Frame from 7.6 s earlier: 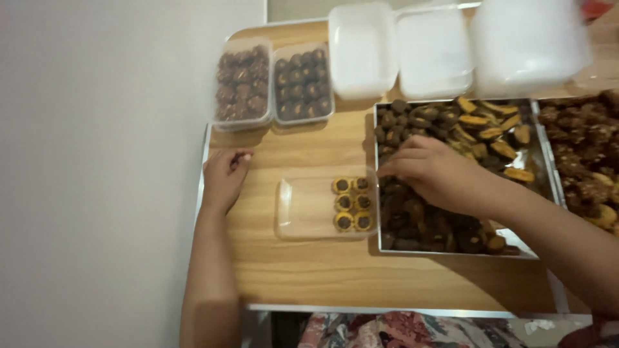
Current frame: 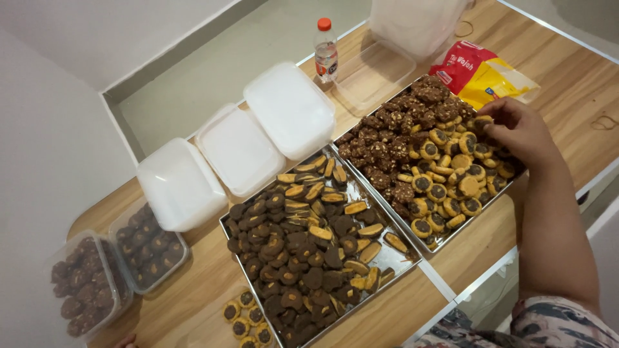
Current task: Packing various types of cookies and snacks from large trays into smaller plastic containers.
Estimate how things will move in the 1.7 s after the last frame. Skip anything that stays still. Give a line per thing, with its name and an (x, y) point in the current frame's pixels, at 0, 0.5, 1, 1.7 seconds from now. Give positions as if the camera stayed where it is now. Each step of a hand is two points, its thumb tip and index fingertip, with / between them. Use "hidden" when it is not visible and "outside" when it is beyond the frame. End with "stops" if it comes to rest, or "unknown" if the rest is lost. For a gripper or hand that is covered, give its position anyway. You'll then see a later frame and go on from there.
round yellow cookie with chocolate center: (483, 123) (501, 110) (498, 105) (498, 104)
right hand: (487, 129)/(482, 116) (507, 115)/(504, 100) (503, 108)/(502, 95) (494, 107)/(502, 97)

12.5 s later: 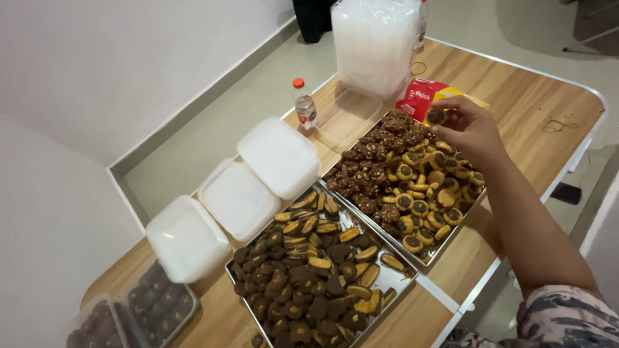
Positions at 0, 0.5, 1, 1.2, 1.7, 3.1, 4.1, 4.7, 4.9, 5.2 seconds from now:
round yellow cookie with chocolate center: (436, 116) (338, 189) (277, 318) outside outside hidden outside stops
right hand: (431, 133)/(435, 106) (348, 211)/(338, 179) (291, 322)/(268, 306) outside/(252, 341) outside outside (336, 217)/(325, 208) outside/(300, 311) outside/(304, 315) outside/(305, 317)

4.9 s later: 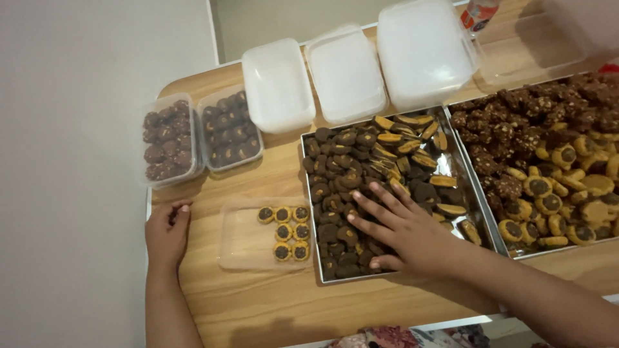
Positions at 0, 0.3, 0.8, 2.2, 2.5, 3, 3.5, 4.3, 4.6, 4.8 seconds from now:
left hand: (185, 207)/(190, 202) (186, 208)/(190, 202) (185, 208)/(188, 203) (319, 139)/(325, 122) (504, 160)/(530, 116) (525, 171)/(550, 122) (519, 215)/(551, 193) (530, 196)/(534, 183) (538, 181)/(542, 164) (529, 190)/(551, 153)
right hand: (370, 266)/(349, 216) (368, 264)/(348, 218) (395, 200)/(412, 144) outside outside outside outside (561, 195)/(578, 174) (567, 181)/(586, 161) (601, 190)/outside

